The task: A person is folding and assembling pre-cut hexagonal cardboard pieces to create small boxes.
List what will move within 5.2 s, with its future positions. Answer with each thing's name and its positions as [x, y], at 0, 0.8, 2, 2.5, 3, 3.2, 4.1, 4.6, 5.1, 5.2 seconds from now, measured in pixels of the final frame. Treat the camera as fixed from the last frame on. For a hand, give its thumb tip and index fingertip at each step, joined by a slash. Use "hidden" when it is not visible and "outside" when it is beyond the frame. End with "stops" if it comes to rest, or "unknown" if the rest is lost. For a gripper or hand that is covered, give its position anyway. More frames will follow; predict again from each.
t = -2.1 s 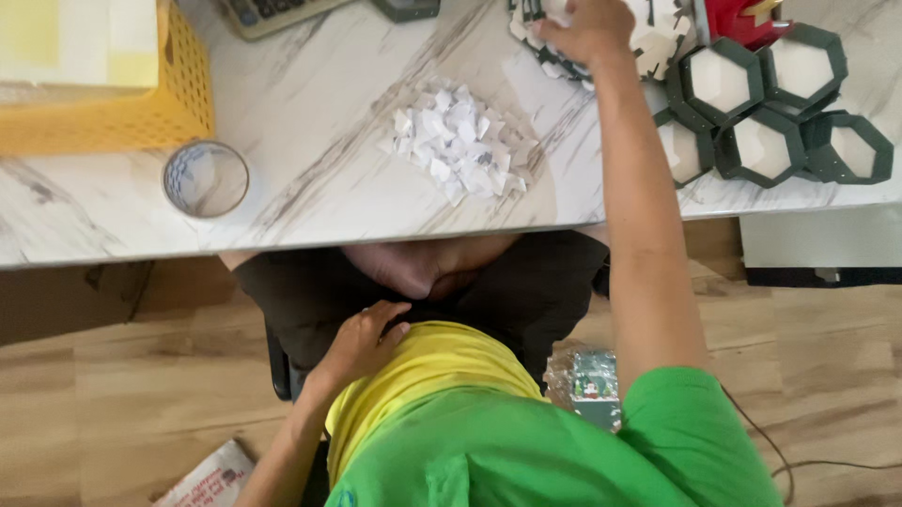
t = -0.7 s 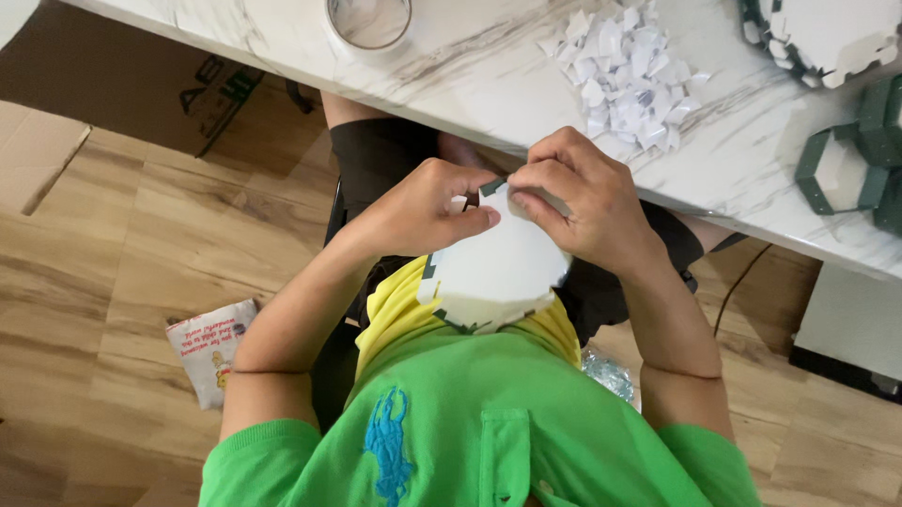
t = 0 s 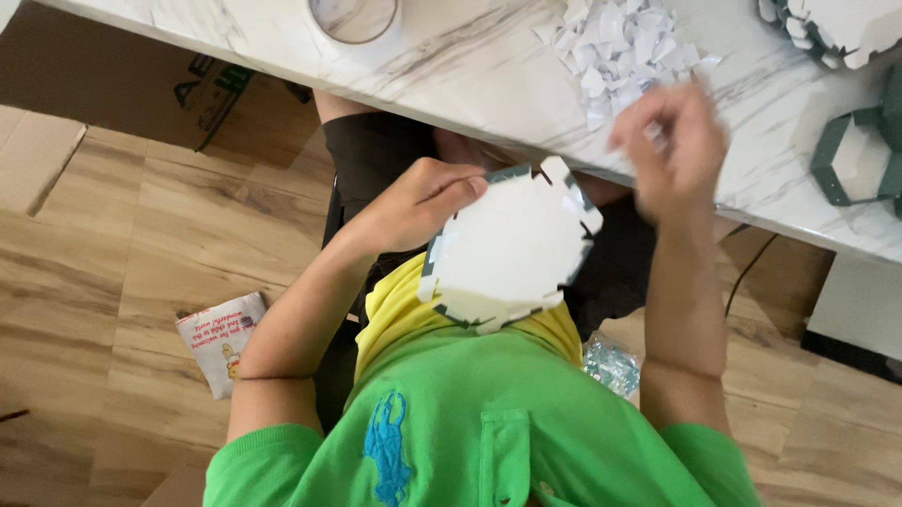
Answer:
green and white hexagonal cardboard piece: [509, 245] [509, 247] [516, 207] [492, 186] [469, 179] [468, 194] [465, 194] [529, 183] [494, 234] [494, 239]
left hand: [487, 188]/[449, 214] [525, 206]/[500, 221] [485, 166]/[445, 190] [499, 154]/[500, 149] [475, 130]/[442, 150] [472, 133]/[442, 156] [404, 136]/[402, 144] [476, 190]/[476, 155] [512, 194]/[485, 207] [512, 198]/[483, 210]
right hand: [641, 126]/[635, 133] [542, 196]/[548, 194] [669, 56]/[666, 37] [546, 132]/[545, 134] [503, 123]/[509, 125] [493, 129]/[500, 129] [526, 123]/[499, 131] [597, 131]/[594, 110] [529, 179]/[535, 174] [527, 183]/[536, 184]

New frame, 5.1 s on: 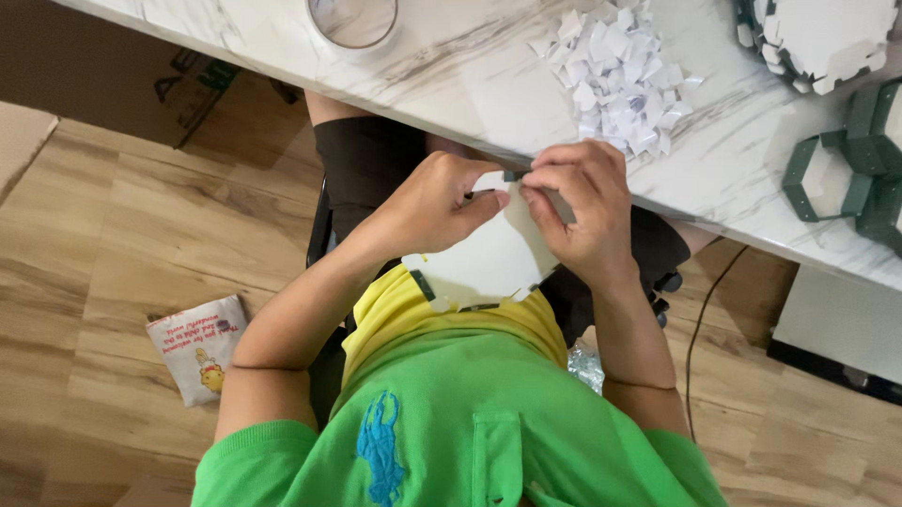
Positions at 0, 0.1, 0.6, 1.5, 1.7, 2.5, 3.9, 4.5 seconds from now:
green and white hexagonal cardboard piece: [488, 245] [487, 250] [484, 241] [478, 256] [479, 257] [477, 262] [497, 246] [489, 246]
left hand: [506, 206]/[479, 218] [505, 210]/[477, 221] [476, 206]/[472, 216] [500, 213]/[493, 219] [498, 210]/[497, 219] [496, 217]/[493, 228] [519, 211]/[504, 212] [513, 206]/[518, 206]
right hand: [522, 193]/[528, 188] [520, 197]/[529, 197] [593, 192]/[598, 196] [528, 202]/[530, 198] [526, 203]/[531, 202] [519, 214]/[527, 220] [528, 202]/[538, 201] [533, 204]/[539, 204]

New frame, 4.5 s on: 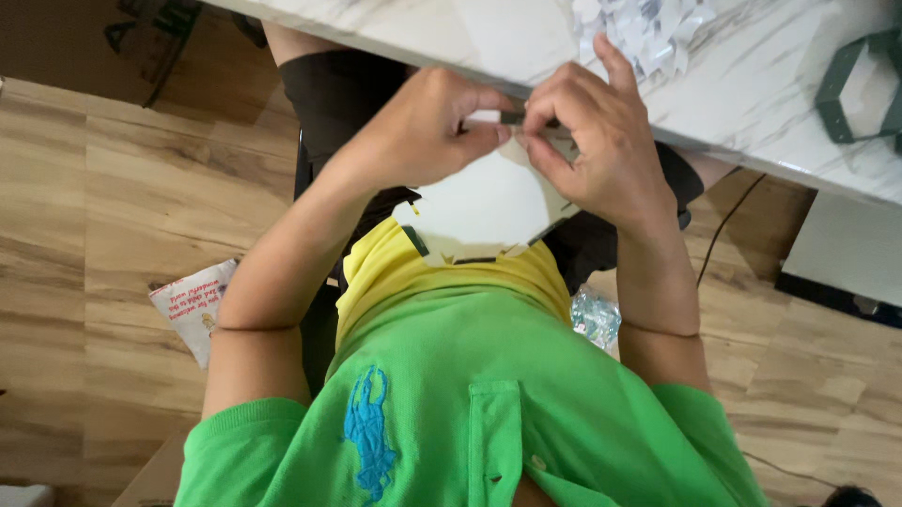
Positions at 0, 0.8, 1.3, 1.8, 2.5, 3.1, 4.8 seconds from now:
green and white hexagonal cardboard piece: [479, 190] [490, 152] [505, 162] [492, 158] [482, 136] [483, 162] [483, 133]
left hand: [504, 141]/[510, 141] [467, 80]/[467, 96] [468, 144]/[475, 122] [473, 125]/[463, 133] [430, 131]/[445, 150] [435, 153]/[437, 174] [486, 236]/[474, 217]
right hand: [528, 138]/[535, 137] outside [576, 112]/[567, 95] [577, 153]/[569, 142] [559, 97]/[560, 63] [554, 129]/[548, 75] [576, 166]/[587, 181]

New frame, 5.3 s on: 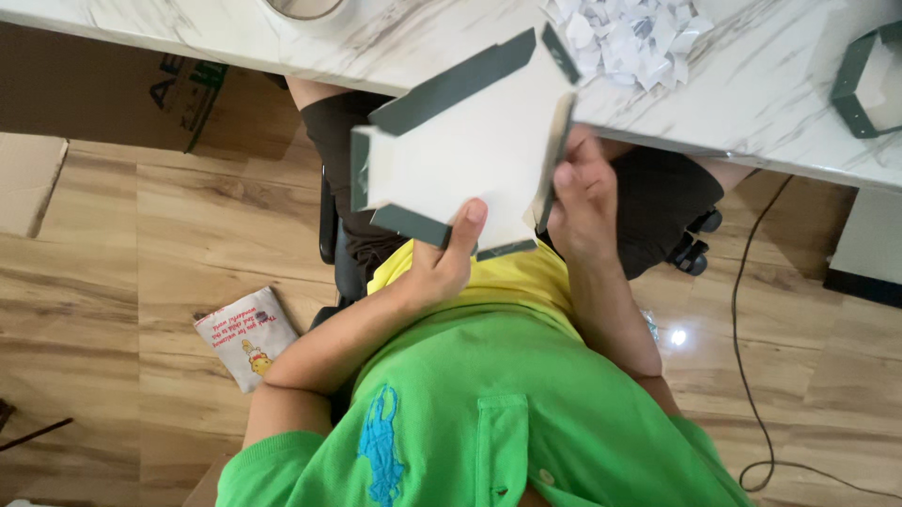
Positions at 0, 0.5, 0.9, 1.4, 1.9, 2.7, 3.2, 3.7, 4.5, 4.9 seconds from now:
green and white hexagonal cardboard piece: [472, 152] [521, 145] [515, 155] [514, 188] [506, 227] [501, 257] [492, 282] [491, 287] [512, 185] [529, 180]
left hand: [418, 209]/[441, 203] [436, 235]/[467, 258] [462, 188]/[467, 225] [492, 196]/[465, 232] [491, 216]/[465, 167] [494, 228]/[496, 210] [507, 238]/[509, 215] [515, 247]/[520, 225] [450, 162]/[478, 132] [487, 216]/[475, 137]
right hand: [561, 174]/[563, 165] [572, 166]/[582, 205] [554, 214]/[574, 250] [563, 169]/[548, 127] [552, 210]/[547, 178] [547, 230]/[546, 197] [530, 234]/[528, 220] [521, 239]/[528, 238] [608, 172]/[598, 110] [580, 185]/[569, 165]

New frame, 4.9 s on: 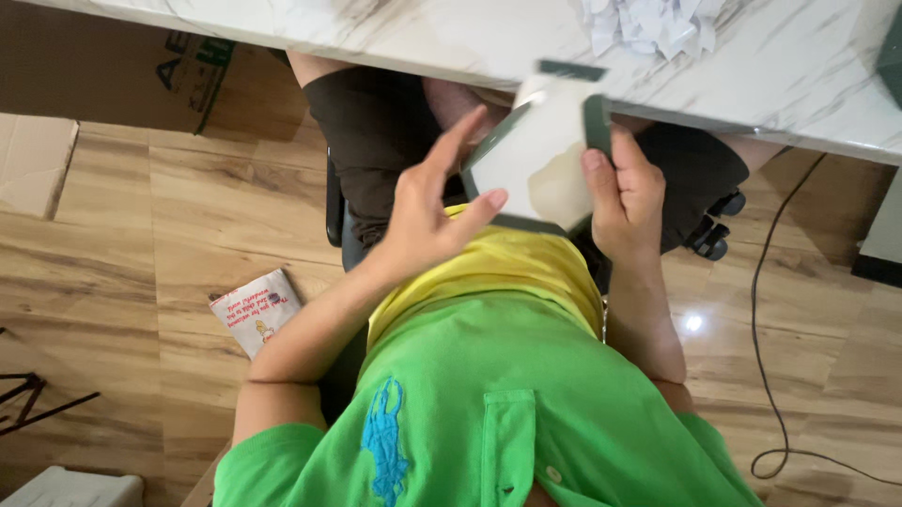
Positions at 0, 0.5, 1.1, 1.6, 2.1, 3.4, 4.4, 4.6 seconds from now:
green and white hexagonal cardboard piece: [538, 158] [521, 193] [521, 235] [515, 252] [515, 266] [518, 211] [510, 251] [505, 263]
left hand: [493, 196]/[480, 111] [483, 187]/[472, 136] [499, 199]/[513, 199] [500, 208]/[512, 196] [509, 226]/[522, 220] [503, 224]/[503, 170] [506, 213]/[516, 198] [494, 225]/[517, 218]
right hand: [594, 162]/[582, 142] [567, 170]/[562, 147] [552, 204]/[546, 204] [547, 213]/[533, 204] [540, 233]/[527, 233] [562, 192]/[581, 154] [544, 218]/[542, 206] [526, 247]/[530, 228]

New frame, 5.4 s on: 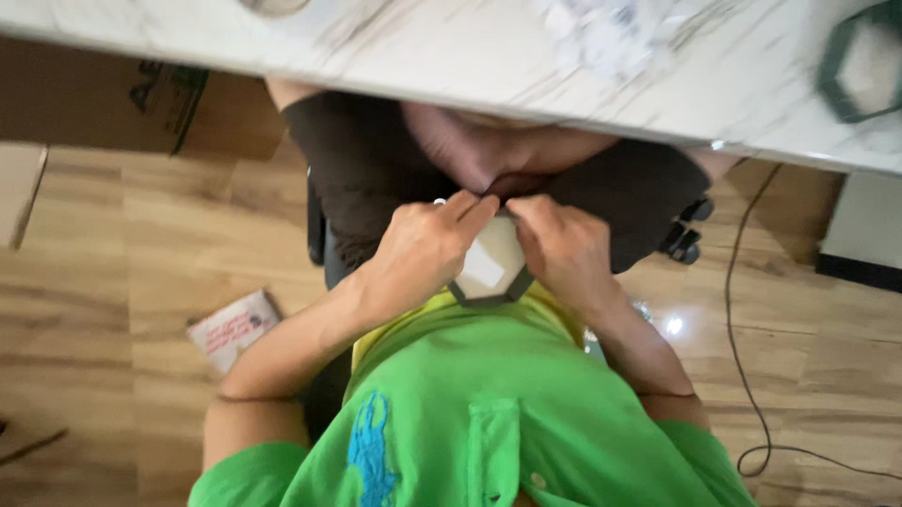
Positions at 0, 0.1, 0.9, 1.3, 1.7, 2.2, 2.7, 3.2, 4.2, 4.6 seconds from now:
flat hexagonal cardboard blank with tabs: hidden hidden outside outside outside outside outside outside outside [568, 13]
left hand: [469, 233]/[493, 217] [474, 227]/[497, 213] [498, 423]/[645, 365] [556, 324]/[679, 317] [530, 353]/[671, 361] [503, 323]/[589, 296] [682, 120]/[695, 90] outside outside [392, 78]/[400, 35]
right hand: [516, 225]/[511, 216] [524, 221]/[519, 210] outside outside outside outside unknown

